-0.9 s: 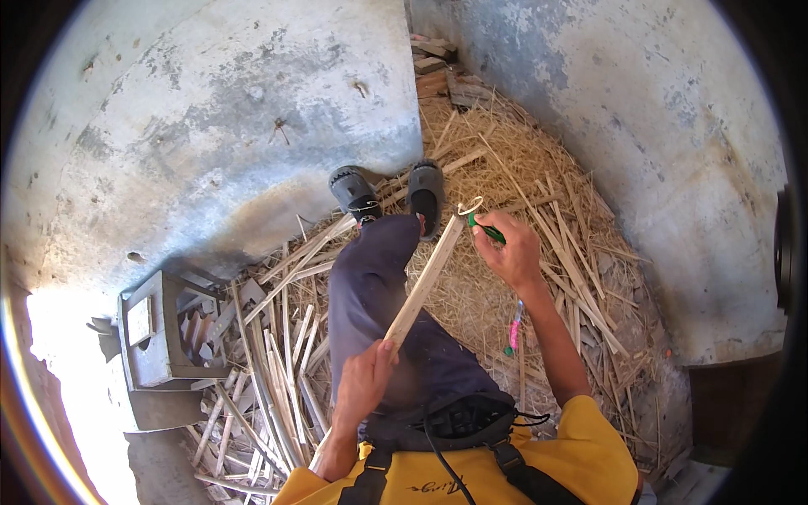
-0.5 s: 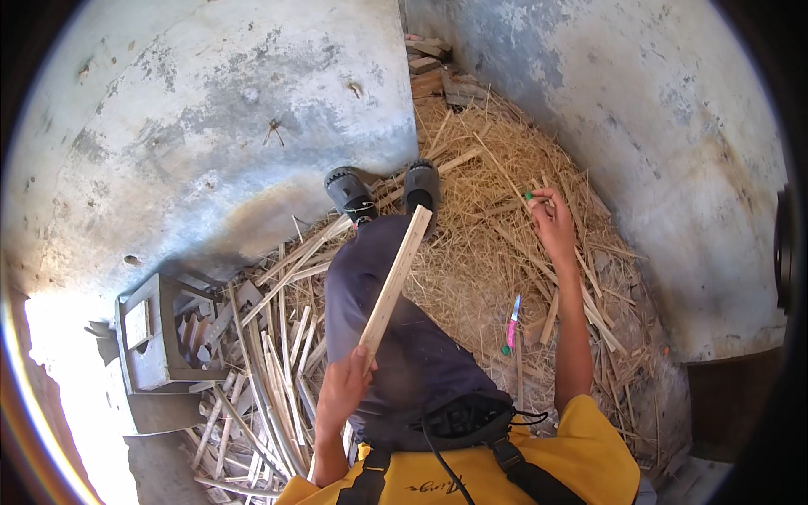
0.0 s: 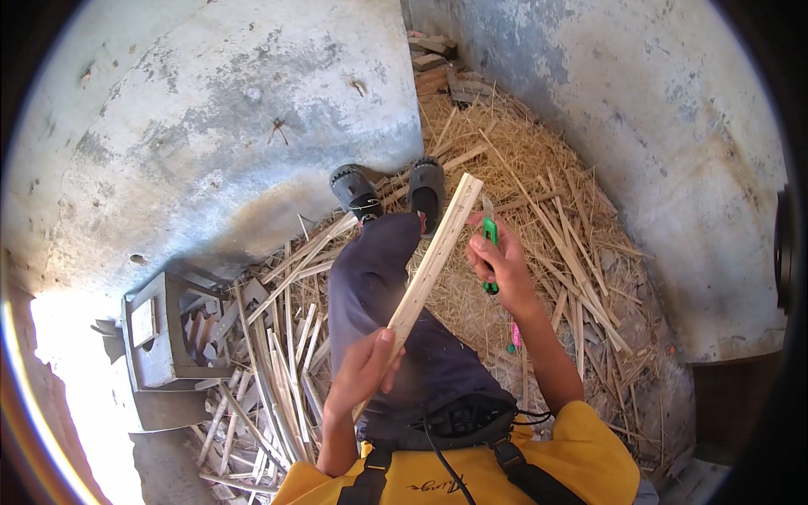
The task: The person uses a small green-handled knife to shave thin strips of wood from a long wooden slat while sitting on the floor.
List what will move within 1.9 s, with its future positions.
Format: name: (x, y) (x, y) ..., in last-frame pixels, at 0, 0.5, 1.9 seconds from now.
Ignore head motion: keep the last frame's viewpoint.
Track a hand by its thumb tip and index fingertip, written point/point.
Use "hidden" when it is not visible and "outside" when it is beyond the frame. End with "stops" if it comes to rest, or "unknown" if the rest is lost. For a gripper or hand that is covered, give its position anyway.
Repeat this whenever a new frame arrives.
green-handled utility knife: (490, 246) (487, 248) (454, 279)
left hand: (385, 329)/(400, 354) (399, 338)/(405, 350) (393, 337)/(402, 344)
right hand: (475, 236)/(469, 223) (464, 241)/(463, 241) (458, 265)/(449, 286)

